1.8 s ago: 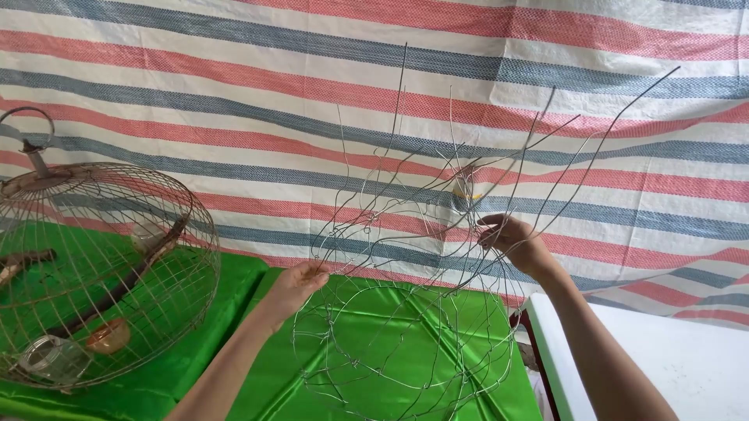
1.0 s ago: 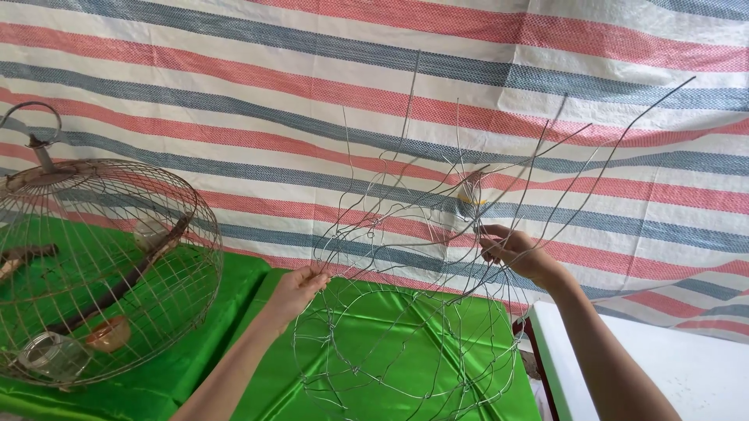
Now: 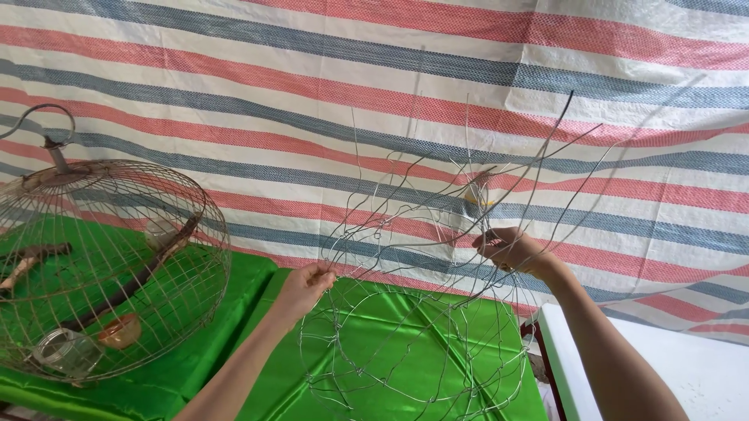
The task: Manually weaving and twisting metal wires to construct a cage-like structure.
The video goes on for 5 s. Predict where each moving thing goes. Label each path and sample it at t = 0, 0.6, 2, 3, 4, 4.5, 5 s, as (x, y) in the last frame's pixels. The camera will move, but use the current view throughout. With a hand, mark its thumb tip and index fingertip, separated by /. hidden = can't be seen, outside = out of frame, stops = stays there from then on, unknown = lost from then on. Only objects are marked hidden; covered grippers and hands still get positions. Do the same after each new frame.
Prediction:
left hand: (332, 281)/(334, 278) (333, 278)/(337, 279) (402, 290)/(395, 281) (397, 279)/(388, 277) (373, 290)/(383, 267) (376, 276)/(383, 267) (376, 273)/(380, 258)
right hand: (475, 249)/(474, 246) (482, 234)/(481, 214) (483, 233)/(492, 206) (422, 290)/(430, 288) (401, 282)/(404, 275) (418, 278)/(400, 271) (417, 271)/(395, 261)

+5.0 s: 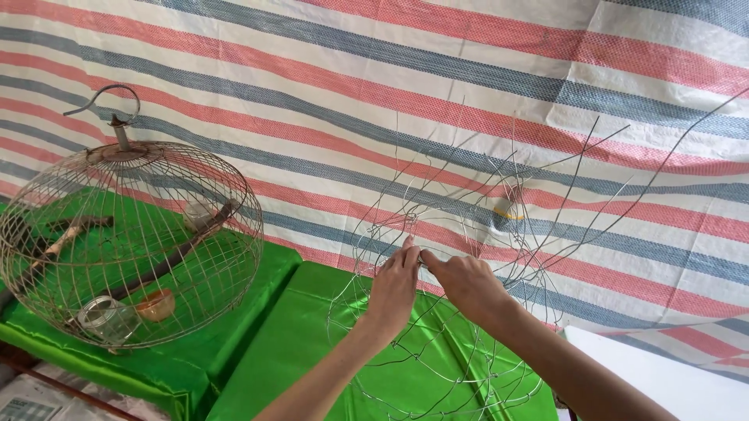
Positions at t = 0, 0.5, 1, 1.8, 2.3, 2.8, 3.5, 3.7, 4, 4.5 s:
unfinished silver wire cage frame: (447, 297) (446, 300) (444, 299) (458, 314) (459, 303) (451, 298) (449, 298) (451, 300) (455, 306) (460, 306)
left hand: (411, 269)/(417, 255) (413, 283)/(418, 279) (408, 287)/(413, 258) (391, 296)/(366, 249) (397, 302)/(372, 269) (387, 312)/(376, 280) (379, 312)/(373, 282) (392, 308)/(368, 279) (458, 326)/(463, 304) (480, 314)/(488, 290)
right hand: (453, 271)/(431, 260) (415, 286)/(425, 254) (425, 277)/(430, 269) (604, 302)/(581, 302) (549, 317)/(551, 300) (505, 319)/(508, 298) (510, 301)/(512, 297) (506, 310)/(509, 298) (523, 321)/(532, 301) (508, 312)/(511, 301)

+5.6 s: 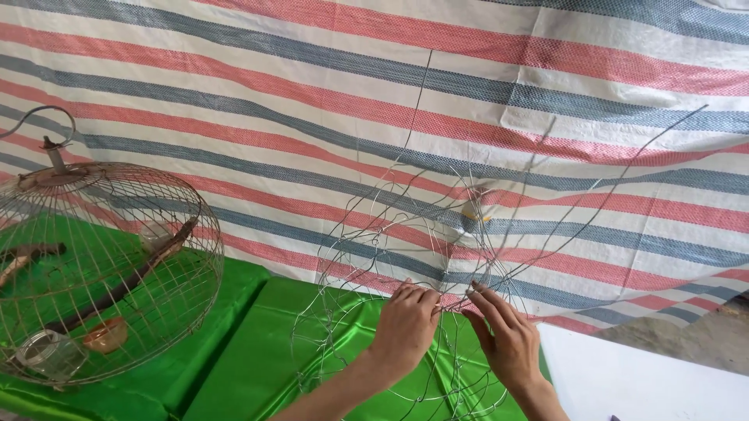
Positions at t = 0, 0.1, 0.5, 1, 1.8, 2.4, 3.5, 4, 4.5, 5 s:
unfinished silver wire cage frame: (412, 310) (413, 311) (418, 312) (407, 304) (401, 309) (401, 309) (403, 270) (383, 293) (393, 310) (400, 319)
left hand: (438, 317)/(437, 303) (441, 319)/(439, 301) (411, 323)/(417, 287) (314, 257)/(315, 232) (262, 338)/(250, 316) (286, 299)/(283, 287) (276, 266)/(300, 271) (275, 318)/(288, 316) (290, 339)/(299, 338) (281, 356)/(289, 356)
right hand: (464, 314)/(468, 295) (485, 318)/(488, 302) (513, 312)/(524, 282) (503, 258)/(506, 236) (520, 298)/(502, 297) (533, 320)/(508, 317) (541, 256)/(502, 264) (504, 259)/(471, 269) (531, 269)/(510, 274) (442, 328)/(432, 310)

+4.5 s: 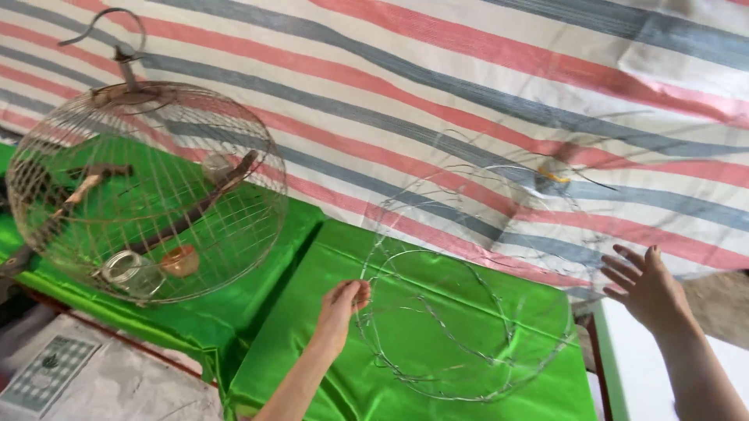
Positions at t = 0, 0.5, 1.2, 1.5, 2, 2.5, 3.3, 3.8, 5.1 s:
unfinished silver wire cage frame: (474, 271) (477, 281) (479, 297) (486, 303) (483, 290) (489, 293) (488, 299) (480, 296) (471, 283)
left hand: (359, 287)/(368, 287) (351, 303)/(354, 302) (402, 283)/(411, 275) (469, 276)/(477, 255) (488, 268)/(482, 236) (478, 256)/(480, 260) (459, 257)/(477, 238) (449, 276)/(460, 247) (430, 287)/(444, 285)
right hand: (653, 247)/(615, 247) (568, 308)/(556, 286) (485, 271)/(486, 246) (492, 277)/(489, 269) (490, 286)/(481, 284) (486, 287)/(500, 268) (467, 267)/(464, 252) (481, 264)/(480, 251) (474, 225)/(461, 245)

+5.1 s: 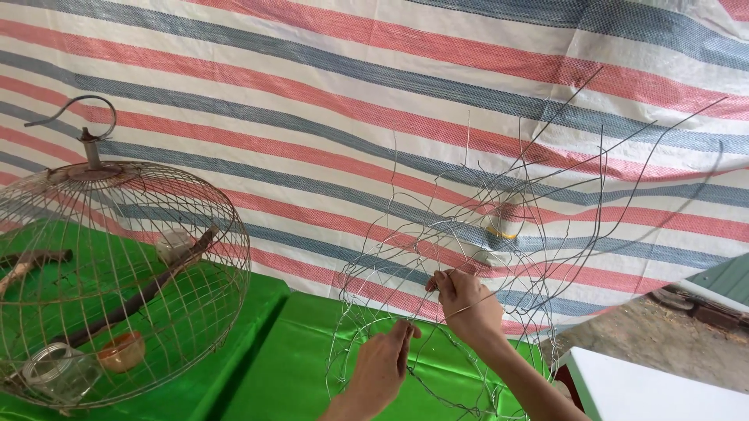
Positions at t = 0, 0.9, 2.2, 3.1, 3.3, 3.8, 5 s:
left hand: (405, 341)/(418, 338) (424, 319)/(419, 294) (449, 285)/(442, 294) (441, 357)/(408, 351) (444, 363)/(407, 347) (442, 361)/(411, 346) (447, 296)/(432, 277)
right hand: (439, 270)/(430, 293) (446, 331)/(447, 272) (446, 292)/(446, 301) (445, 289)/(443, 296) (444, 289)/(439, 287) (458, 271)/(445, 301) (463, 288)/(454, 289)

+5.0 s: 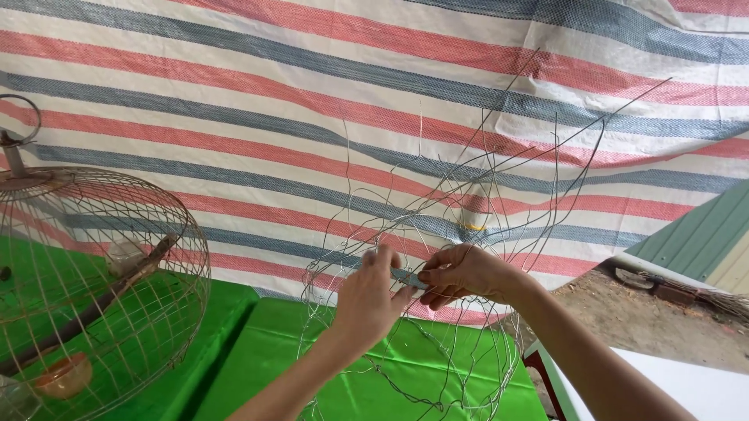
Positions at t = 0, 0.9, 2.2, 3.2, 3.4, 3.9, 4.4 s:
left hand: (410, 290)/(395, 271) (410, 286)/(412, 282) (408, 289)/(407, 284) (402, 282)/(403, 286) (403, 282)/(400, 284) stops
right hand: (425, 281)/(418, 283) (411, 257)/(425, 251) (487, 251)/(476, 216) (490, 202)/(496, 204) (500, 193)/(498, 198) (528, 158)/(533, 151) (568, 200)/(597, 191)

